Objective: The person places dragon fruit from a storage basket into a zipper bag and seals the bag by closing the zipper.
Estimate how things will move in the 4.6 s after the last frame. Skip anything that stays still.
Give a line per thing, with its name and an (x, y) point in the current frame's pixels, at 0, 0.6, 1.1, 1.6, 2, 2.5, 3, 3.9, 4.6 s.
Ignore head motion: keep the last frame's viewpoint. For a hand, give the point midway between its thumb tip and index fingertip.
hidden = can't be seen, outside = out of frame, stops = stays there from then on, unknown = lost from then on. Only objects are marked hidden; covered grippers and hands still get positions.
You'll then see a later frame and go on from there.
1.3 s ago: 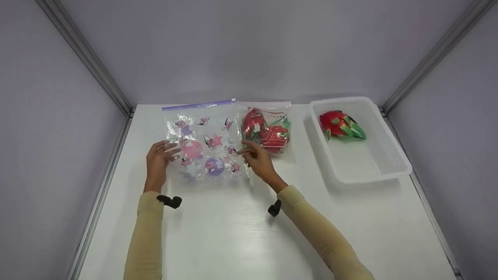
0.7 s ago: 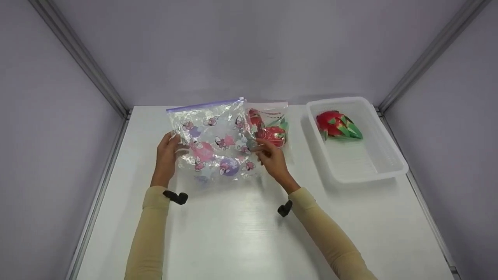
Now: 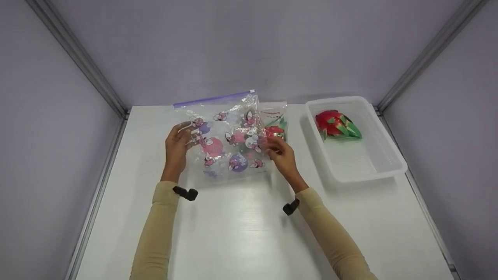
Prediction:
cartoon-printed zipper bag with purple zip: (224, 138) (232, 143) (236, 144) (240, 149) (238, 148) (238, 146) (241, 145) (235, 144) (242, 146)
left hand: (192, 125) (201, 127) (206, 127) (208, 125) (207, 119) (206, 118) (234, 112) (236, 112) (249, 119)
right hand: (267, 143) (272, 137) (273, 128) (270, 127) (264, 131) (263, 131) (260, 132) (260, 133) (249, 118)

